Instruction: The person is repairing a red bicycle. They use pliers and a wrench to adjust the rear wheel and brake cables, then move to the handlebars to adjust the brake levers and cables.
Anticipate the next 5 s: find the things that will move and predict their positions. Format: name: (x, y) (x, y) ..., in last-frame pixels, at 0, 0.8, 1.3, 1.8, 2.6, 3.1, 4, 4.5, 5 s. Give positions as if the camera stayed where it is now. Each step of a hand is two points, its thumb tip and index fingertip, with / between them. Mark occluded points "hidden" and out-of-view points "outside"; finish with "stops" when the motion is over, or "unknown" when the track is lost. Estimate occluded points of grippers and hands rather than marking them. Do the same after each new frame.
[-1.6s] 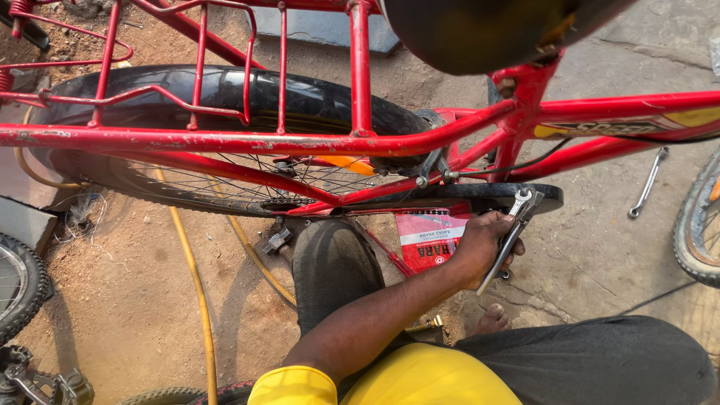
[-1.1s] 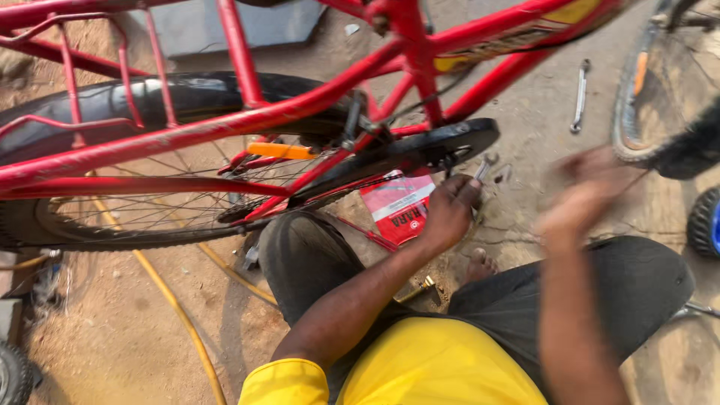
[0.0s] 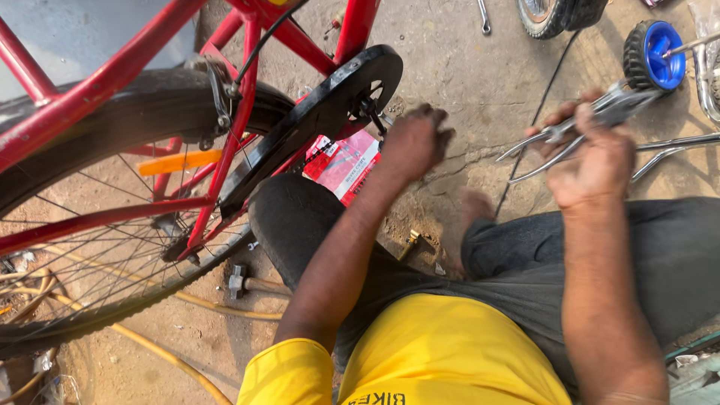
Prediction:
red bicycle: (248, 56) (248, 56) (248, 56) (248, 56) (248, 56) (248, 56) outside outside hidden
metal pliers: (591, 121) (507, 94) (468, 104) (454, 105) (457, 97) (521, 131) hidden hidden hidden
small silver wrench: (585, 115) (497, 89) (453, 107) (432, 114) (437, 99) (506, 123) hidden hidden hidden
left hand: (451, 134)/(444, 122) (450, 112)/(442, 104) (447, 83)/(454, 90) (423, 92)/(419, 101) (441, 125)/(434, 115) (514, 135)/(500, 118) unknown
right hand: (580, 108)/(585, 99) (498, 82)/(495, 77) (452, 106)/(451, 97) (443, 103)/(435, 98) (440, 99)/(444, 105) (505, 123)/(504, 131) unknown

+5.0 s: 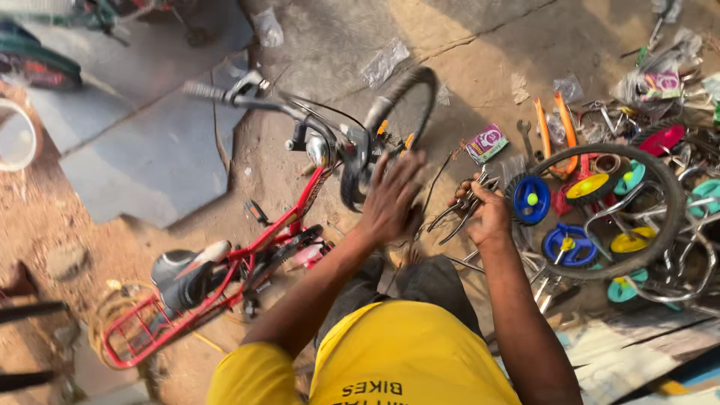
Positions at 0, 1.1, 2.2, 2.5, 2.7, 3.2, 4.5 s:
metal pliers: (464, 205) (459, 212) (424, 216) (398, 234) (361, 234) (351, 189) (352, 180)
small silver wrench: (478, 186) (453, 195) (421, 200) (421, 163) (388, 183) hidden (356, 161)
left hand: (419, 202)/(426, 171) (362, 238)/(348, 230) (416, 216)/(427, 225) (412, 256)/(407, 249) (372, 249)/(370, 245) (354, 199)/(346, 181) (362, 179)/(348, 174)
right hand: (476, 182)/(477, 175) (455, 195)/(449, 192) (417, 208)/(413, 198) (421, 168)/(412, 176) (394, 186)/(393, 187) (364, 167)/(364, 163) (363, 161)/(362, 159)

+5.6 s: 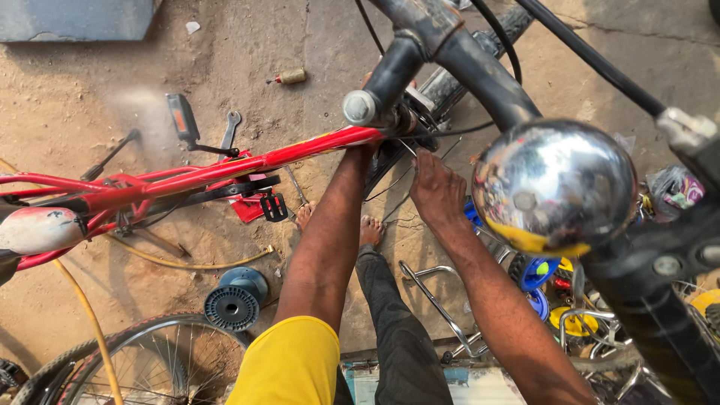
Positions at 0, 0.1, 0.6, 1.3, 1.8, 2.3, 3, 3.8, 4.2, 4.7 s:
left hand: (393, 96)/(380, 97) (393, 95)/(380, 95) (397, 92)/(384, 91) (398, 97)/(382, 92) (395, 98)/(379, 92) (392, 105)/(376, 98) (397, 100)/(381, 90) (406, 99)/(386, 83) (409, 99)/(387, 85) (405, 95)/(388, 83)
right hand: (417, 165)/(420, 161) (420, 162)/(422, 153) (415, 151)/(424, 160) (418, 154)/(427, 163) (429, 161)/(436, 165) (452, 136)/(459, 138) (458, 123)/(461, 121) (449, 109)/(445, 102) (449, 114)/(444, 101) (454, 118)/(448, 105)

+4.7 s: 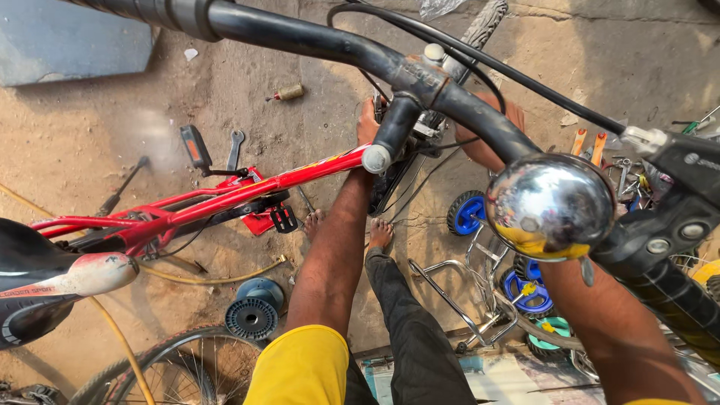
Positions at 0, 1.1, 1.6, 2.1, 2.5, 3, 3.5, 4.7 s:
red bicycle: (276, 183) (276, 183) (276, 183) (276, 183) (276, 183) (284, 213) (328, 262) hidden
metal pliers: (378, 106) hidden hidden hidden (625, 250) (640, 252) (656, 252) hidden
small silver wrench: hidden hidden (420, 254) (499, 266) (609, 282) (621, 278) (622, 281) outside
left hand: (404, 112)/(387, 101) (374, 129)/(373, 129) (349, 177)/(345, 168) (499, 276)/(482, 264) outside outside outside unknown
right hand: (453, 133)/(446, 121) (459, 152)/(452, 140) (424, 263)/(416, 256) (482, 293)/(466, 286) (588, 287)/(581, 281) (615, 273)/(604, 270) (622, 274)/(616, 271) outside

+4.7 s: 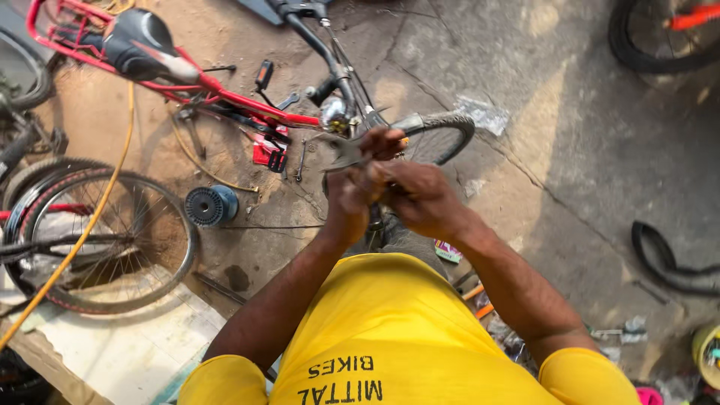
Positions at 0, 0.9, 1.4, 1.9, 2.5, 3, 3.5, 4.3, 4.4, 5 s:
red bicycle: (264, 110) (241, 122) (310, 139) (313, 150) (268, 185) (283, 168) (302, 105) (303, 116) (305, 112) (317, 109)
metal pliers: (349, 153) (351, 185) (354, 178) (244, 219) (230, 213) (205, 228) (262, 166) (258, 172) stops
small silver wrench: (380, 174) (370, 55) (375, 58) (364, 83) (283, 156) (404, 65) (394, 22) outside outside (355, 10)
left hand: (370, 163)/(377, 135) (377, 194)/(368, 190) (380, 184)/(355, 194) (253, 213)/(248, 226) (235, 211)/(233, 223) (213, 224)/(206, 234) (261, 180)/(251, 179) (252, 180)/(246, 180) (252, 179)/(247, 180) (255, 180)/(250, 185)
right hand: (382, 189)/(378, 173) (368, 54)/(363, 87) (364, 67)/(369, 86) (355, 93)/(357, 110) (269, 186)/(273, 194) (398, 69)/(394, 80) (352, 25)/(354, 32) outside outside (344, 29)/(368, 27)

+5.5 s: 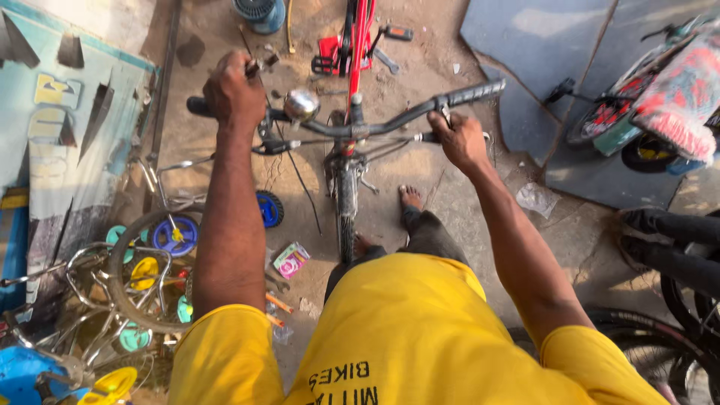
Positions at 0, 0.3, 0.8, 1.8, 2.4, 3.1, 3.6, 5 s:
red bicycle: (354, 84) (357, 84) (360, 88) (358, 67) (345, 124) (325, 153) stops
metal pliers: (257, 65) (260, 69) (262, 75) (276, 245) (293, 324) outside outside outside
small silver wrench: (446, 115) (448, 113) (449, 123) (374, 125) (325, 289) outside outside (198, 394)
left hand: (256, 71)/(250, 64) (255, 70)/(252, 68) (254, 70)/(250, 62) (290, 235)/(288, 222) (298, 322)/(304, 313) outside outside outside
right hand: (435, 114)/(445, 134) (433, 108)/(437, 120) (434, 112)/(437, 129) (367, 132)/(372, 144) (355, 166)/(356, 166) outside outside (210, 403)/(205, 400)

